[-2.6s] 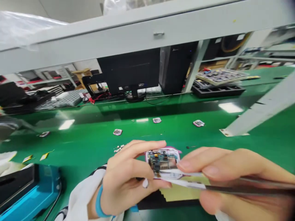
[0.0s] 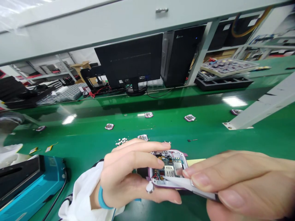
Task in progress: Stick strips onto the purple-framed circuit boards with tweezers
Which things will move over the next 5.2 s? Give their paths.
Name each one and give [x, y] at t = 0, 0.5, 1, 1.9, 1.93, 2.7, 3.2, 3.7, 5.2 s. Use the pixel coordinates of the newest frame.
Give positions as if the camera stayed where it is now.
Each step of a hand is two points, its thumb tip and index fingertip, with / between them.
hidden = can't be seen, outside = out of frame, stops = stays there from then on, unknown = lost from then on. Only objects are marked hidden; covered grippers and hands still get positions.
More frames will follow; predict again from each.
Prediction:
metal tweezers with white tips: hidden [201, 190] [185, 160] [177, 145] [178, 143] [159, 166] [207, 165] [212, 165] hidden
purple-framed circuit board: [168, 168] [168, 169] [110, 124] [81, 121] stops
purple-framed circuit board: [109, 126] [109, 126] [109, 126] [102, 126] [102, 125] [151, 148] [151, 149] [150, 153] [152, 161]
left hand: [188, 205]/[162, 167] [185, 201]/[161, 169] [126, 126]/[122, 126] [107, 126]/[106, 119] [108, 125]/[105, 117] [152, 154]/[153, 145] [154, 163]/[140, 163] [154, 166]/[143, 169] [162, 183]/[147, 164]

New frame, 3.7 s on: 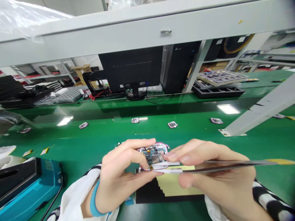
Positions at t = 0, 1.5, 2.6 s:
metal tweezers with white tips: [212, 166] [198, 181] [211, 151]
purple-framed circuit board: [153, 157] [155, 164] [109, 123]
left hand: [158, 169]/[147, 171] [167, 184]/[152, 167] [112, 122]/[110, 123]
right hand: [174, 179]/[186, 164] [198, 196]/[189, 180] [195, 151]/[196, 150]

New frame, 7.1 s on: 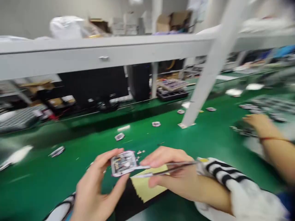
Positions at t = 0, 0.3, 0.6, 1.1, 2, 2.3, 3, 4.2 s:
metal tweezers with white tips: [167, 168] [153, 176] [153, 175] [153, 173] [152, 171] [154, 166] [153, 168] [156, 176]
purple-framed circuit board: [124, 163] [134, 178] [133, 178] [133, 175] [134, 177] [134, 174] [134, 175] [135, 179]
left hand: [123, 172]/[114, 153] [135, 183]/[131, 168] [136, 184]/[133, 171] [136, 183]/[131, 182] [137, 188]/[130, 183] [136, 185]/[130, 182] [135, 185]/[132, 184] [138, 191]/[132, 183]
right hand: [147, 184]/[151, 167] [142, 183]/[142, 178] [140, 181]/[141, 177] [143, 180]/[145, 175] [140, 179]/[140, 177] [142, 175]/[141, 172] [139, 179]/[141, 174] [146, 186]/[143, 181]

